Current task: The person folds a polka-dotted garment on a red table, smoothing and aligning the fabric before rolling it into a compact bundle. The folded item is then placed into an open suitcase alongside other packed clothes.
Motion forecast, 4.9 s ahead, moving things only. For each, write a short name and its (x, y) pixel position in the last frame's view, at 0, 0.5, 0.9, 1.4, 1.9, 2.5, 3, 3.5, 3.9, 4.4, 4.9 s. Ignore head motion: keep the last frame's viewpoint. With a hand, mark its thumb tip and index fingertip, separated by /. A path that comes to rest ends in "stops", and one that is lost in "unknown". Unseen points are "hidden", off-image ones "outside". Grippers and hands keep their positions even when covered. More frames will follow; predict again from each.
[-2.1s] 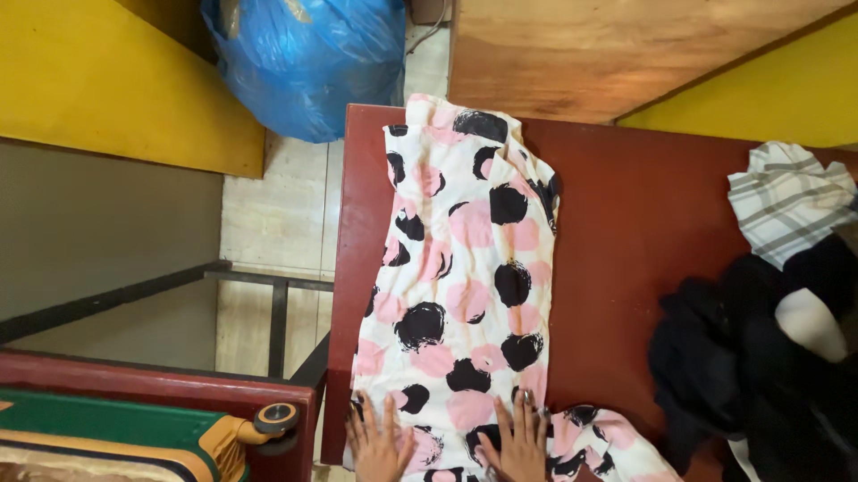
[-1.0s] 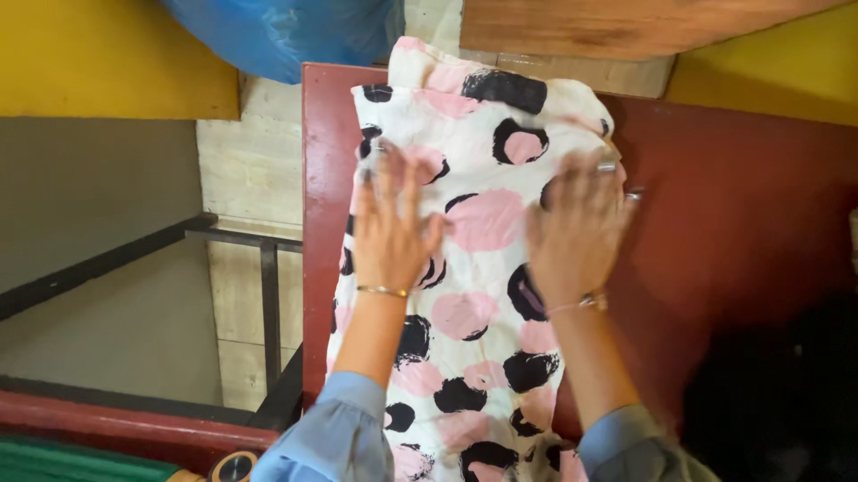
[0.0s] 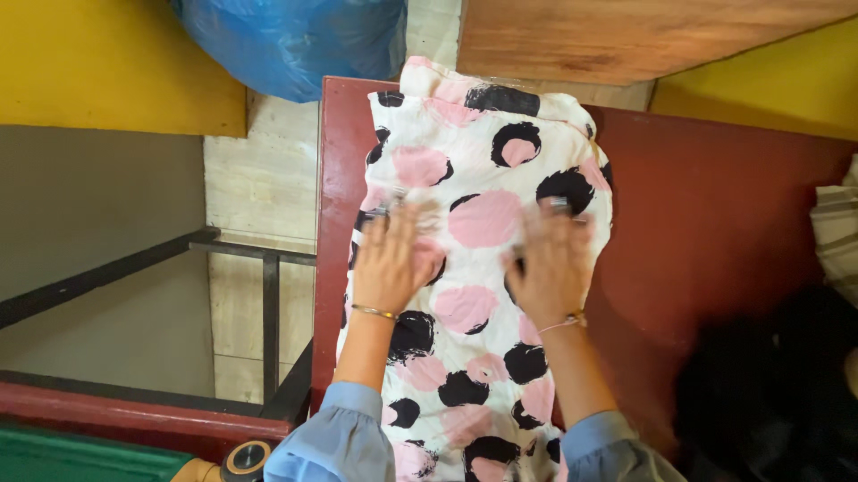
white garment with pink and black dots: (469, 274) (472, 280) (467, 282) (465, 291) (468, 290) (469, 293) (472, 297) (462, 306) (474, 307) (473, 304) (466, 317)
left hand: (435, 253)/(415, 205) (407, 259)/(383, 216) (394, 283)/(370, 242) (409, 342)/(397, 296) (423, 386)/(427, 344) (427, 431)/(433, 385) (435, 429)/(438, 389) (422, 420)/(405, 377) (389, 435)/(357, 396) (395, 454)/(377, 421) outside/(493, 462)
right hand: (504, 253)/(528, 209) (537, 253)/(572, 208) (526, 271)/(548, 231) (499, 333)/(501, 291) (468, 375)/(457, 339) (469, 409)/(459, 367) (451, 424)/(450, 383) (462, 432)/(472, 392) (516, 437)/(547, 410) outside/(568, 453) outside

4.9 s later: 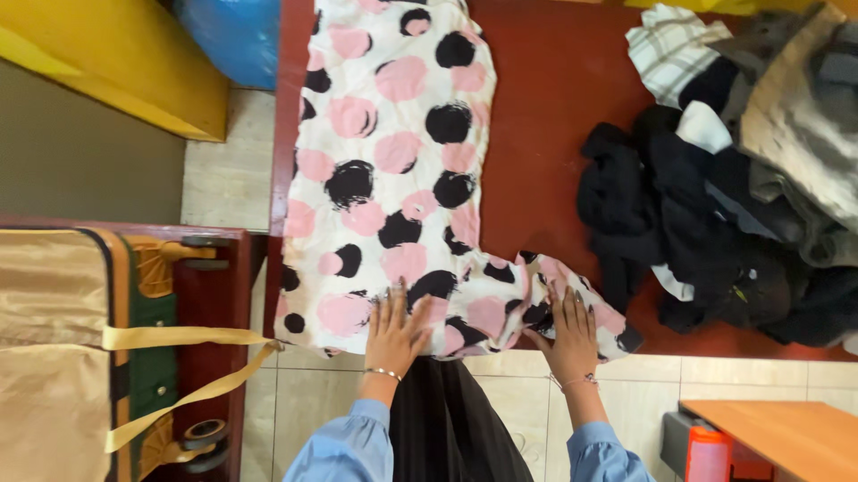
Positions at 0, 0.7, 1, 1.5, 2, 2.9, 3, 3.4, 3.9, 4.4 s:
white garment with pink and black dots: (391, 187) (398, 172) (405, 176) (404, 172) (400, 169) (407, 175) (413, 173) (428, 168) stops
left hand: (427, 330)/(422, 296) (454, 316)/(464, 284) (512, 349)/(505, 297) (371, 307)/(400, 301) (378, 278)/(387, 272) (357, 276)/(370, 275) (380, 272)/(396, 271) (410, 296)/(398, 291) (404, 294)/(402, 282) (468, 291)/(433, 262)
right hand: (529, 331)/(557, 291) (640, 304)/(633, 298) (510, 308)/(508, 279) (460, 301)/(468, 273) (459, 303)/(466, 261) (496, 277)/(511, 272) (520, 273)/(536, 269) (530, 259)/(553, 237) (483, 296)/(485, 258) (478, 288)/(462, 253)

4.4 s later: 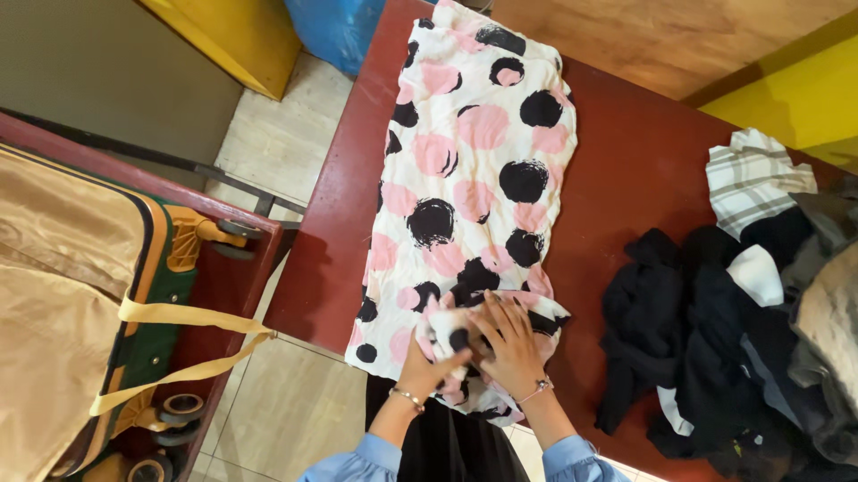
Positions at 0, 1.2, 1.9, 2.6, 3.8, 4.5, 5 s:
white garment with pink and black dots: (466, 214) (467, 211) (465, 217) (464, 220) (458, 252) (466, 225) (476, 198)
left hand: (469, 353)/(442, 309) (450, 327)/(447, 296) (438, 332)/(442, 300) (395, 355)/(396, 326) (358, 421)/(352, 409) (392, 363)/(409, 335) (405, 356)/(417, 316)
right hand: (477, 349)/(473, 312) (456, 342)/(464, 305) (467, 345)/(474, 310) (478, 352)/(485, 317) (448, 426)/(435, 408) (470, 403)/(490, 370) (517, 347)/(525, 326)

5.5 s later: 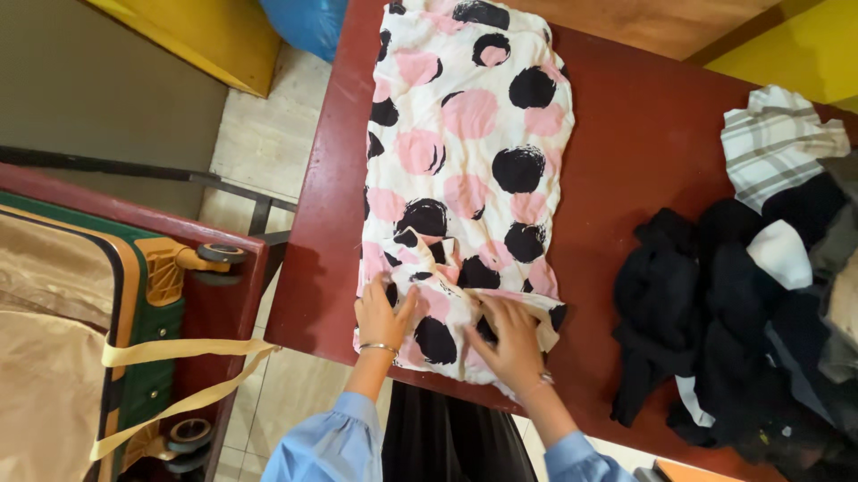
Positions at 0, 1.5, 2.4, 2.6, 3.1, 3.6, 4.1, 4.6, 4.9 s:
white garment with pink and black dots: (465, 194) (481, 184) (484, 184) (481, 239) (482, 239) (485, 236) (481, 237) (478, 240) (478, 245)
left hand: (413, 290)/(389, 273) (415, 280)/(396, 264) (410, 335)/(435, 298) (413, 378)/(435, 350) (389, 309)/(386, 302) (389, 309)/(385, 317) (393, 310)/(377, 300) (445, 326)/(441, 287) (416, 369)/(432, 324)
right hand: (466, 331)/(480, 297) (531, 320)/(547, 307) (522, 358)/(490, 311) (536, 387)/(506, 357) (542, 346)/(547, 309) (567, 310)/(579, 300) (565, 316)/(598, 303) (486, 323)/(496, 289) (499, 368)/(503, 316)

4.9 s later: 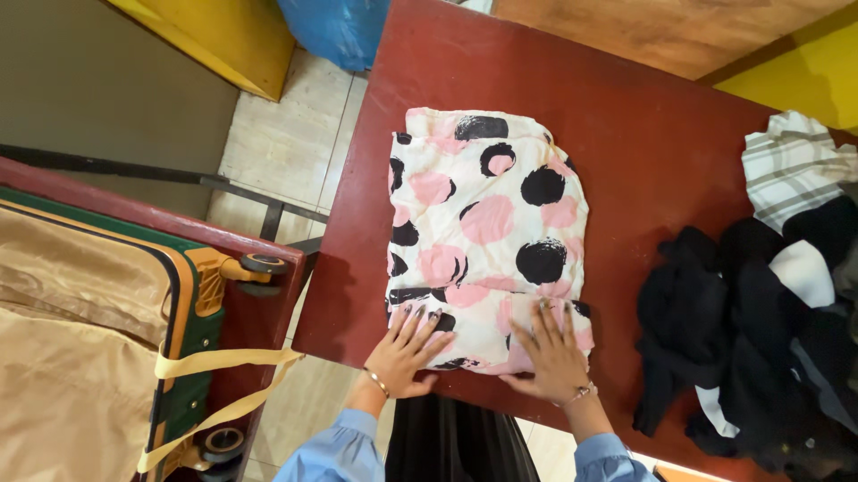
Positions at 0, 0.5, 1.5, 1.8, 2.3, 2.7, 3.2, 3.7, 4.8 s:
white garment with pink and black dots: (487, 246) (485, 258) (478, 262) (469, 299) (473, 309) (465, 305) (467, 301) (465, 302) (469, 324)
left hand: (428, 372)/(443, 325) (414, 364)/(431, 324) (430, 312)/(455, 288) (422, 356)/(435, 313) (395, 297)/(383, 274) (454, 320)/(442, 281) (426, 302)/(412, 268) (419, 299)/(388, 272) (403, 335)/(408, 330)
right hand: (510, 368)/(514, 315) (540, 366)/(520, 332) (542, 331)/(522, 287) (539, 363)/(524, 326) (537, 294)/(550, 262) (472, 314)/(472, 281) (524, 299)/(531, 266) (512, 296)/(537, 260) (539, 305)/(530, 290)

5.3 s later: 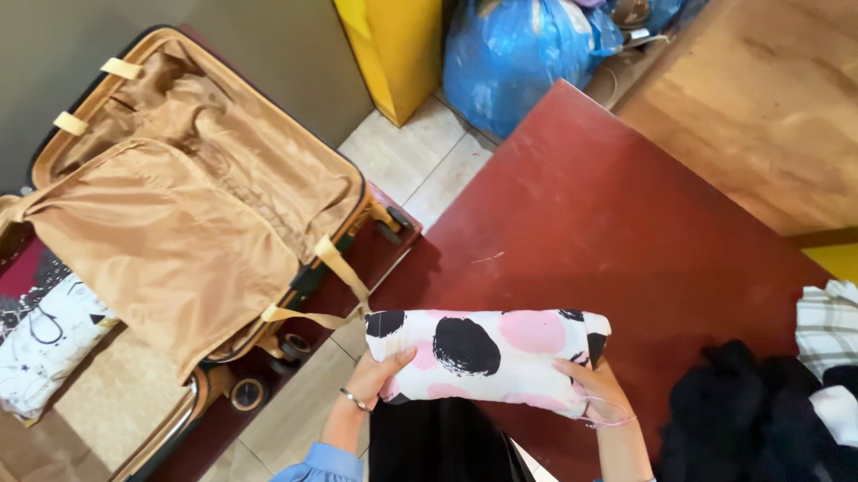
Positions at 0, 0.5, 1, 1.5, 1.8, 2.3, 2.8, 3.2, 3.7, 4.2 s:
white garment with pink and black dots: (485, 357) (359, 332) (149, 312) (145, 300) (174, 297) (121, 310) (162, 298) (185, 295) (182, 296) (172, 298)
left hand: (410, 351)/(415, 336) (244, 351)/(259, 316) (67, 372)/(65, 349) (92, 343)/(86, 341) (139, 338)/(98, 355) (97, 359)/(41, 330) (127, 351)/(102, 318) (152, 346)/(127, 317) (164, 342)/(157, 299) (183, 356)/(146, 310)
right hand: (556, 363)/(555, 337) (458, 327)/(467, 286) (228, 264)/(228, 230) (201, 256)/(199, 224) (216, 260)/(220, 215) (190, 282)/(124, 244) (218, 273)/(202, 268) (235, 268)/(234, 268) (244, 262)/(218, 251) (241, 287)/(217, 256)

